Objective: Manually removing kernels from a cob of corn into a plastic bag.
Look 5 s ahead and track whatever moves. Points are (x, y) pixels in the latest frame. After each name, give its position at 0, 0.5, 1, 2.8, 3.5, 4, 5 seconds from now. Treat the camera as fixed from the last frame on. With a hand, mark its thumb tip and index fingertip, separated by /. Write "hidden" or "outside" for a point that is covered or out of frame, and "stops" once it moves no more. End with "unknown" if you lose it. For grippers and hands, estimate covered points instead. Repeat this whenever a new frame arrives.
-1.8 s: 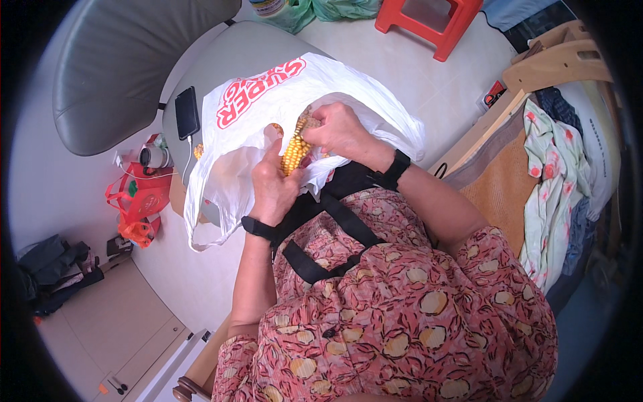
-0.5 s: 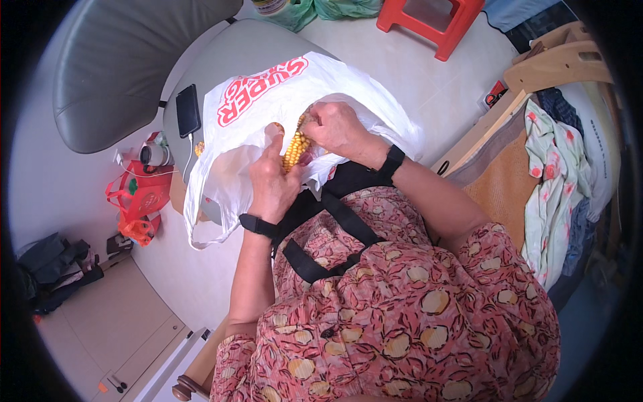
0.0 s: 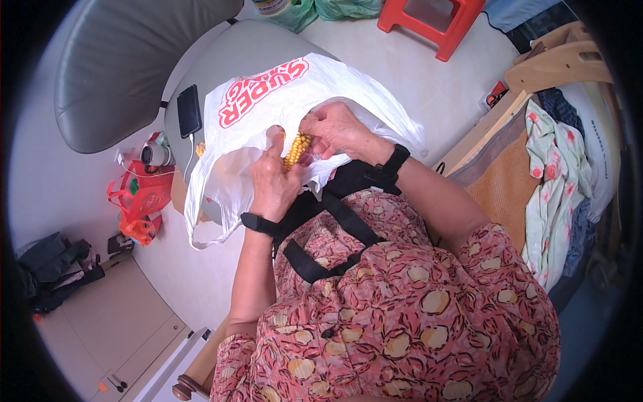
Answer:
left hand: (294, 166)/(279, 133) (293, 162)/(278, 134) (293, 163)/(279, 135) (296, 163)/(282, 140) (293, 156)/(282, 136) (299, 155)/(295, 143) (302, 152)/(299, 146)

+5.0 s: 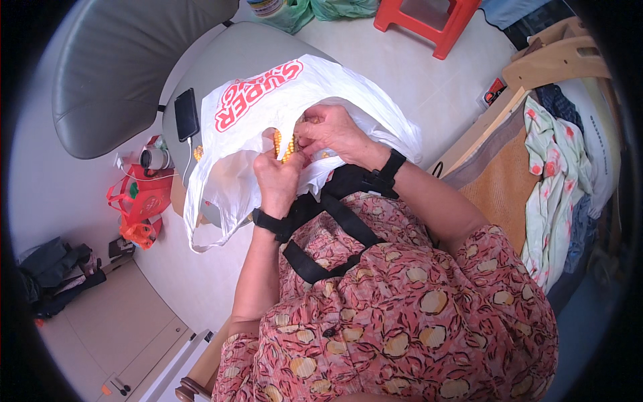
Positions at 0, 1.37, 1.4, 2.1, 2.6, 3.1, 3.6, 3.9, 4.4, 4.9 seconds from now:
left hand: (300, 153)/(297, 147) (297, 152)/(293, 144) (297, 151)/(294, 143) (302, 154)/(295, 146) (305, 151)/(298, 143) (301, 153)/(293, 144) (304, 158)/(290, 142) (303, 167)/(286, 144) stops
right hand: (296, 127)/(295, 126) (296, 128)/(300, 128) (297, 128)/(301, 129) (301, 127)/(301, 131) (310, 130)/(300, 125) (300, 129)/(297, 130) (304, 126)/(295, 126) (301, 114)/(296, 124) (303, 123)/(299, 129) (297, 122)/(295, 129)

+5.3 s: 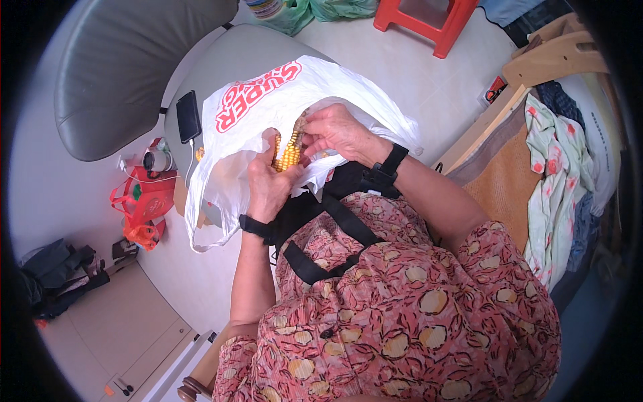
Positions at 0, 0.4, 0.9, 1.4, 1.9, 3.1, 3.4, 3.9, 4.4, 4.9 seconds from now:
left hand: (300, 166)/(292, 149) (299, 165)/(292, 149) (299, 164)/(291, 150) (300, 162)/(288, 145) (301, 162)/(283, 141) (295, 168)/(287, 150) (292, 167)/(283, 149) (294, 167)/(286, 151) (301, 163)/(285, 147) (295, 164)/(285, 138)

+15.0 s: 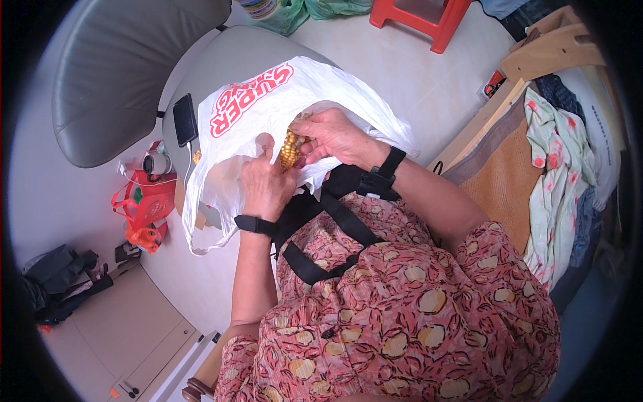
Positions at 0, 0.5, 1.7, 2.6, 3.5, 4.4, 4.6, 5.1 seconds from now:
left hand: (292, 165)/(274, 138) (294, 164)/(277, 140) (299, 165)/(274, 140) (284, 170)/(267, 161) (291, 167)/(277, 138) (290, 166)/(277, 143) (291, 163)/(280, 132) (292, 164)/(281, 131)
right hand: (295, 125)/(290, 131) (295, 127)/(290, 132) (297, 129)/(292, 132) (292, 115)/(283, 119) (300, 128)/(297, 131) stops

